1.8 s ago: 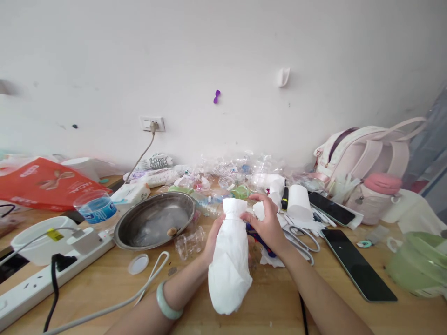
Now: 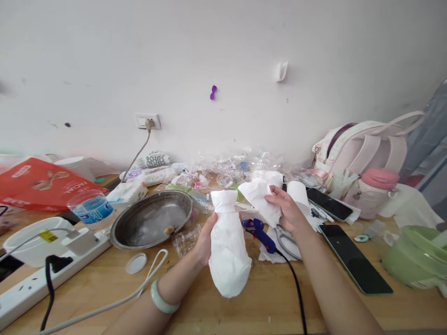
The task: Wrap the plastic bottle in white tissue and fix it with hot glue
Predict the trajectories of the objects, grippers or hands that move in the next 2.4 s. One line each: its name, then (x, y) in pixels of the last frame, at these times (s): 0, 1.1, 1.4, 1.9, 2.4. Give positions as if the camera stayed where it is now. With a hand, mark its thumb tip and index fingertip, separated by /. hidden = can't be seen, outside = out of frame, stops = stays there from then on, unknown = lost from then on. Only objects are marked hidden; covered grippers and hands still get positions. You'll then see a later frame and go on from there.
plastic bottle wrapped in white tissue: (228, 245) (225, 244) (223, 244) (212, 230) (205, 227)
white tissue sheet: (261, 199) (246, 213) (245, 215) (232, 201) (227, 200)
large silver scissors: (285, 238) (285, 238) (283, 233) (284, 220) (287, 223)
left hand: (217, 213)/(240, 219) (214, 210)/(239, 208) (215, 210)/(240, 210) (200, 200)/(226, 197) (191, 197)/(220, 192)
right hand: (265, 197)/(267, 193) (282, 226)/(285, 227) (289, 240)/(289, 231) (285, 225)/(288, 228) (338, 229)/(283, 238)

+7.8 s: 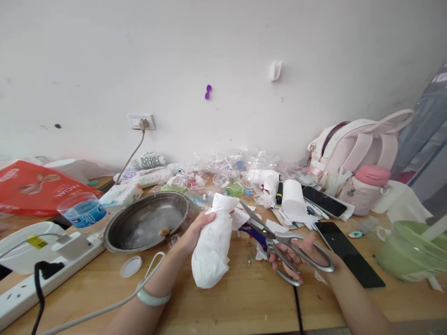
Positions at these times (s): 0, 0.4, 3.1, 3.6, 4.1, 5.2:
plastic bottle wrapped in white tissue: (214, 242) (213, 241) (211, 236) (209, 233) (210, 236) (210, 239)
white tissue sheet: (240, 216) (239, 216) (235, 205) (232, 204) (233, 202) (232, 210)
left hand: (217, 214)/(227, 218) (215, 213)/(227, 214) (204, 205)/(224, 205) (201, 202)/(218, 204) (201, 205)/(218, 206) (199, 217)/(207, 217)

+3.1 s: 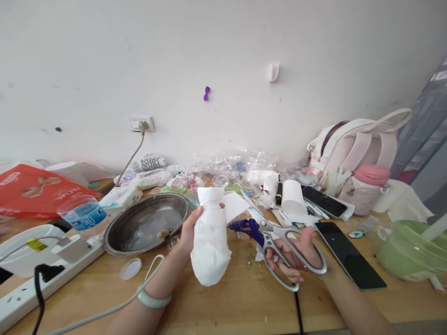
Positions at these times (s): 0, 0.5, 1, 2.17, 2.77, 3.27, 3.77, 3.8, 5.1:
left hand: (203, 206)/(223, 206) (200, 203)/(217, 205) (200, 207)/(217, 207) (197, 218)/(205, 219) (199, 219)/(215, 212) (202, 222)/(213, 222) (203, 220)/(207, 226) stops

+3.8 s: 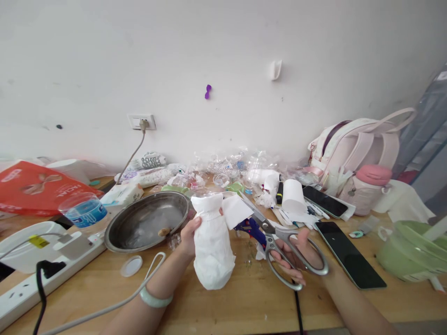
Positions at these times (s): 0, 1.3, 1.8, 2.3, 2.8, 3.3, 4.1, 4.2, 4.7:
plastic bottle wrapped in white tissue: (212, 242) (212, 242) (215, 244) (216, 245) (216, 245) (215, 243) (218, 249) (217, 253) (219, 255)
white tissue sheet: (237, 210) (237, 208) (239, 209) (241, 213) (241, 212) (240, 214) (243, 220) (244, 226) (242, 222)
large silver scissors: (271, 231) hidden hidden (270, 232) (270, 230) (281, 215) (278, 220) (277, 224) (283, 228)
left hand: (204, 219)/(207, 224) (203, 218)/(207, 222) (205, 218)/(219, 213) (208, 219)/(221, 220) (208, 219)/(222, 218) (208, 218)/(220, 217) (211, 219)/(229, 218) (210, 218)/(231, 221) (210, 221)/(232, 214)

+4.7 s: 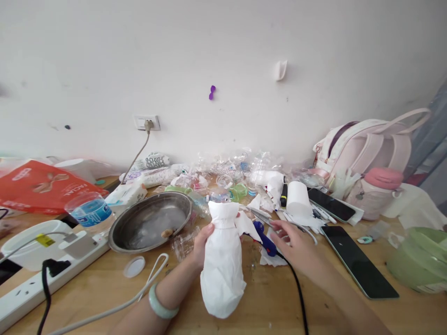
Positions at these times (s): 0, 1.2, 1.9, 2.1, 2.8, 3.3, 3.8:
plastic bottle wrapped in white tissue: (223, 261) (234, 263) (235, 255) (231, 253) (228, 258) (222, 245) hidden
white tissue sheet: (247, 226) (265, 232) (260, 237) (270, 242) (254, 232) (242, 216) hidden
blue hot glue gun: (264, 238) (264, 238) (264, 238) (264, 238) (264, 238) (257, 236) (267, 208)
left hand: (214, 225)/(236, 218) (233, 229)/(248, 226) (240, 248)/(249, 228) (237, 242)/(244, 228) (228, 237)/(245, 227) (215, 217)/(239, 212) unknown
right hand: (274, 234)/(270, 223) (255, 240)/(254, 242) (253, 241)/(253, 243) (263, 235)/(268, 252) (267, 223)/(261, 230) (251, 251)/(249, 237) (261, 221)/(258, 220)

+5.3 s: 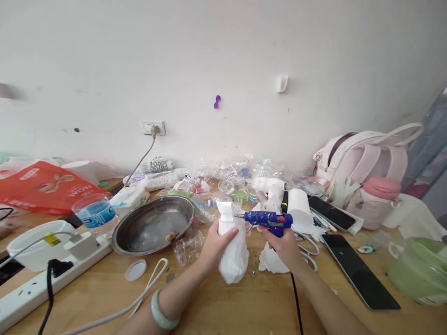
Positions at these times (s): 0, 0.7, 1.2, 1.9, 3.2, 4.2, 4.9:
plastic bottle wrapped in white tissue: (233, 243) (232, 245) (232, 246) (230, 252) (228, 255) (212, 232) (212, 246)
white tissue sheet: hidden hidden hidden hidden (244, 226) (224, 195) (238, 207)
blue hot glue gun: (270, 221) (272, 220) (271, 220) (273, 220) (274, 221) (284, 212) (252, 242)
left hand: (238, 227)/(233, 218) (237, 227)/(235, 221) (234, 224)/(235, 221) (225, 224)/(236, 223) (222, 227)/(241, 232) (198, 210)/(217, 198) (199, 219)/(231, 206)
right hand: (260, 226)/(263, 231) (262, 226)/(268, 235) (262, 227)/(265, 232) (267, 230)/(271, 235) (268, 231)/(274, 237) (270, 218)/(271, 221) (248, 256)/(242, 240)

